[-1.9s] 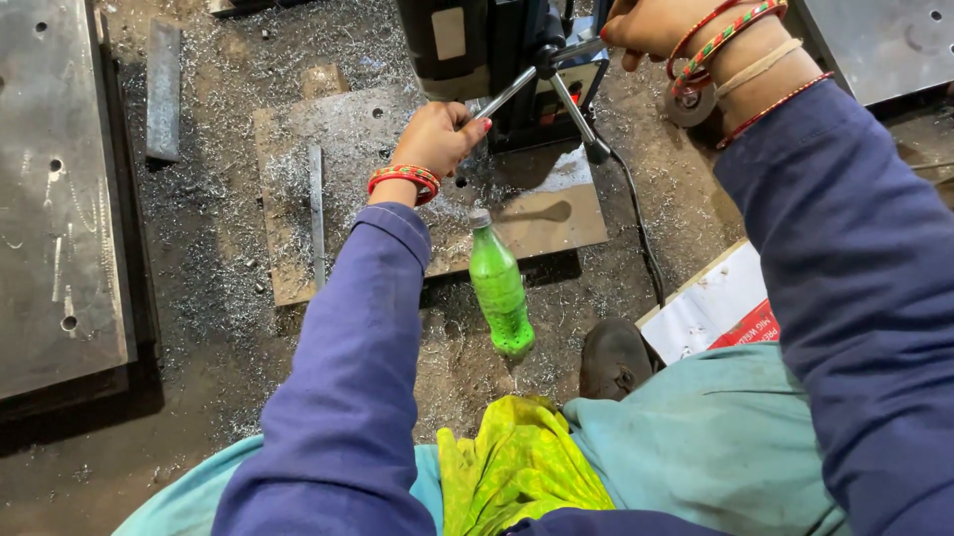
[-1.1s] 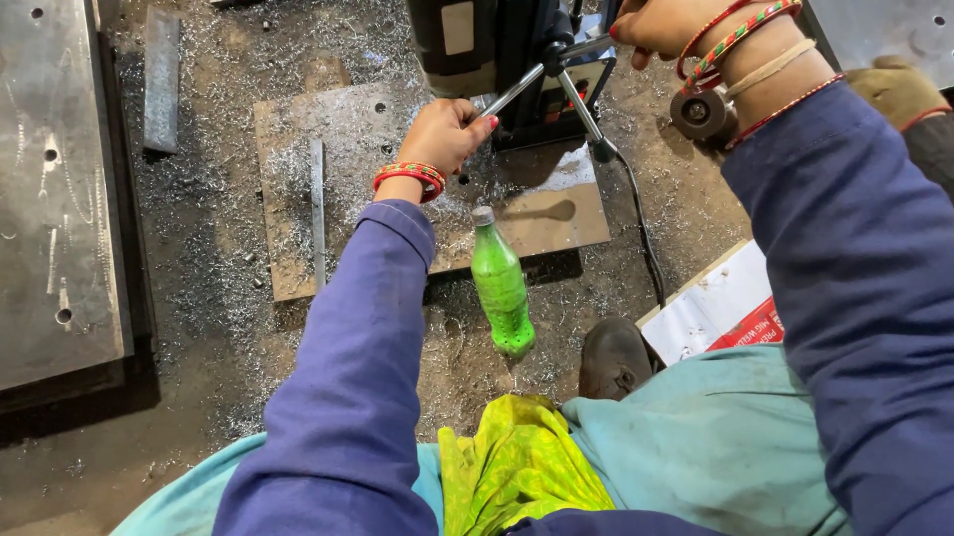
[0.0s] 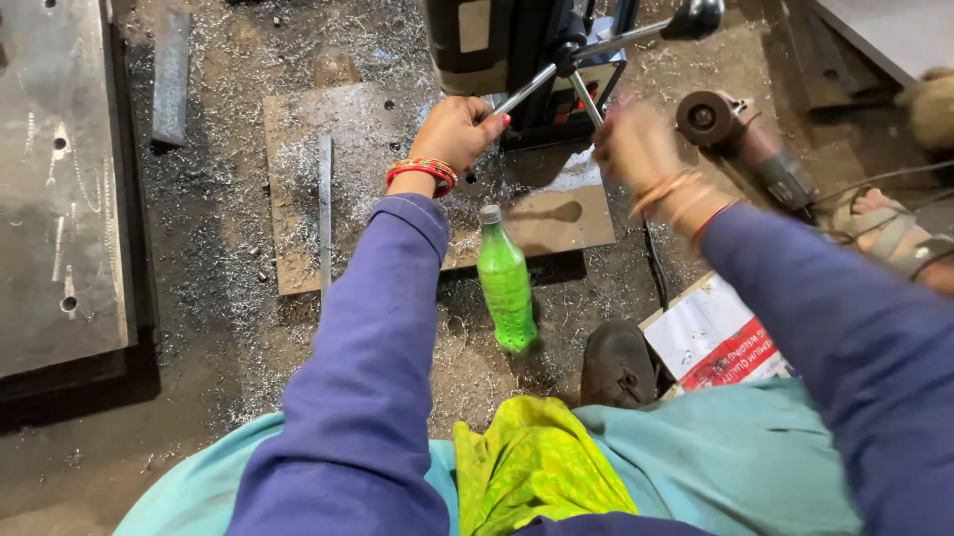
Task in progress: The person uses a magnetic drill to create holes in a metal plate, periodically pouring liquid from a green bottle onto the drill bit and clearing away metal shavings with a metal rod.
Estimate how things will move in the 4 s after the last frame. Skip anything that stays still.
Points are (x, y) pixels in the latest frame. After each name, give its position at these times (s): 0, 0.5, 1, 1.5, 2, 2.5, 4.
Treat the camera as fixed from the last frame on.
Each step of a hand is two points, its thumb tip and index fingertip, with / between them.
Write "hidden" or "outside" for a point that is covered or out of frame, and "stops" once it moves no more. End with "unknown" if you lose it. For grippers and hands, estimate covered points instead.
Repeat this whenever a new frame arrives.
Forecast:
right hand: (614, 124)/(601, 133) (560, 182)/(578, 117) (537, 174)/(549, 120) (586, 145)/(630, 73) (655, 144)/(657, 146) (545, 154)/(565, 120) (542, 154)/(573, 112)

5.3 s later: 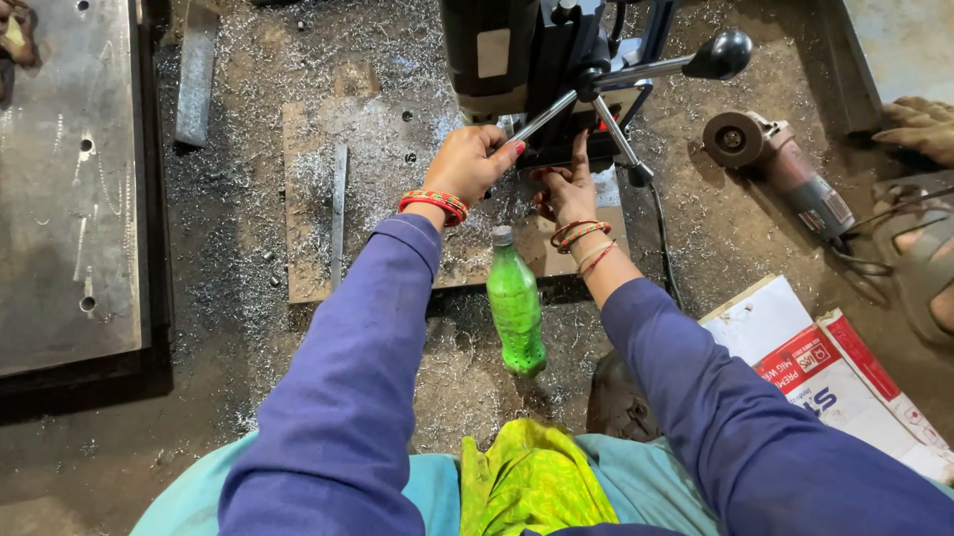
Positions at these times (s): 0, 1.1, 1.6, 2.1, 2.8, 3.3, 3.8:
green plastic bottle: (514, 305) (514, 305) (515, 300) (500, 281) (501, 278) (501, 279) (499, 286)
right hand: (547, 173)/(586, 129) (560, 172)/(577, 159) (503, 337)/(541, 297) (488, 301)/(509, 291) (491, 288)/(504, 286) (491, 288)/(506, 284) (479, 317)/(516, 302)

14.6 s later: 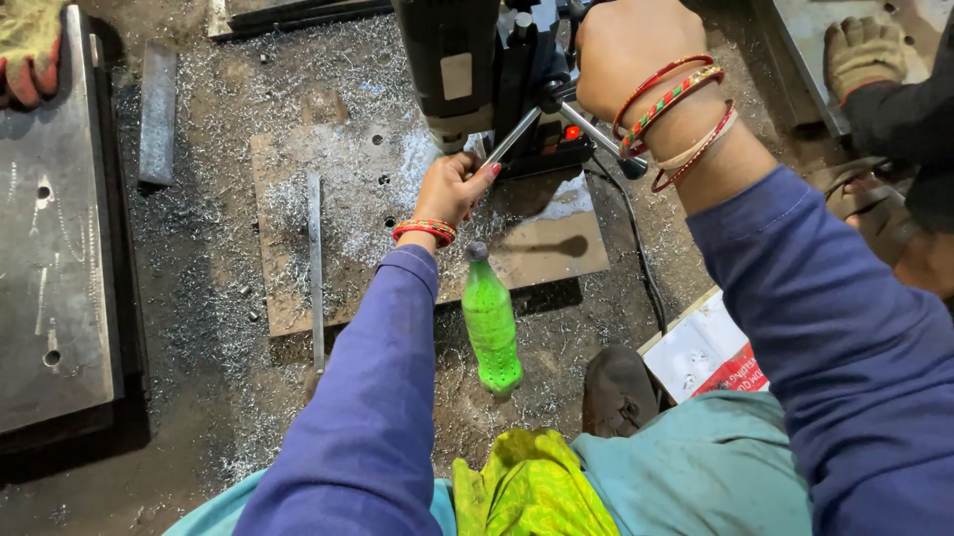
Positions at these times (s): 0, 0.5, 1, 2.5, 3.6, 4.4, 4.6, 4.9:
left hand: (498, 167)/(487, 183) (497, 168)/(488, 182) (497, 168)/(490, 180) (655, 176)/(685, 147) (709, 185)/(734, 149) (666, 289)/(670, 278) (717, 303)/(683, 294) (737, 284)/(691, 275)
right hand: (603, 67)/(599, 57) (601, 67)/(598, 58) (603, 67)/(604, 60) (589, 51)/(599, 60) (599, 59)/(599, 67) (596, 64)/(598, 63) stops

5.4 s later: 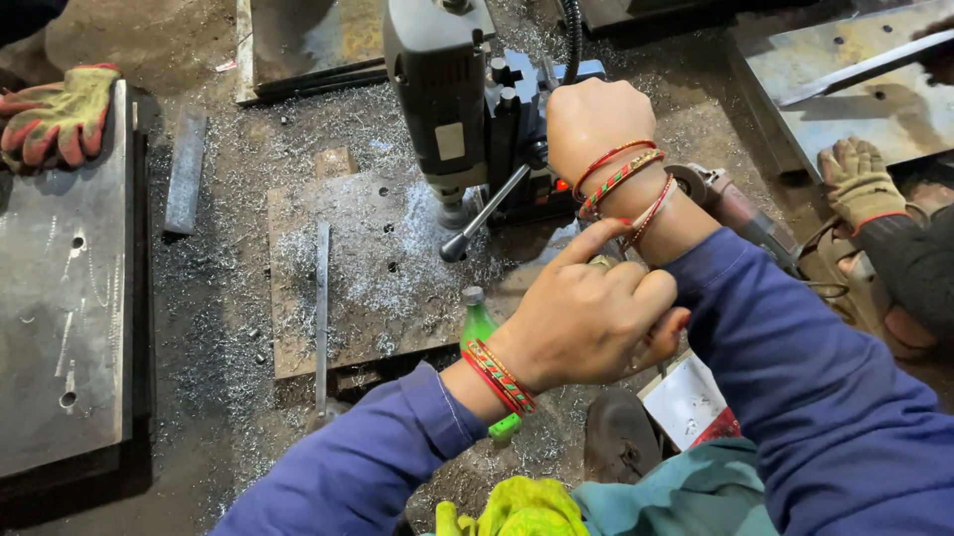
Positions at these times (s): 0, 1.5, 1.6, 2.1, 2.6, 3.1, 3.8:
left hand: (683, 314)/(646, 307) (481, 233)/(468, 244) (482, 233)/(468, 245) (488, 225)/(474, 239) stops

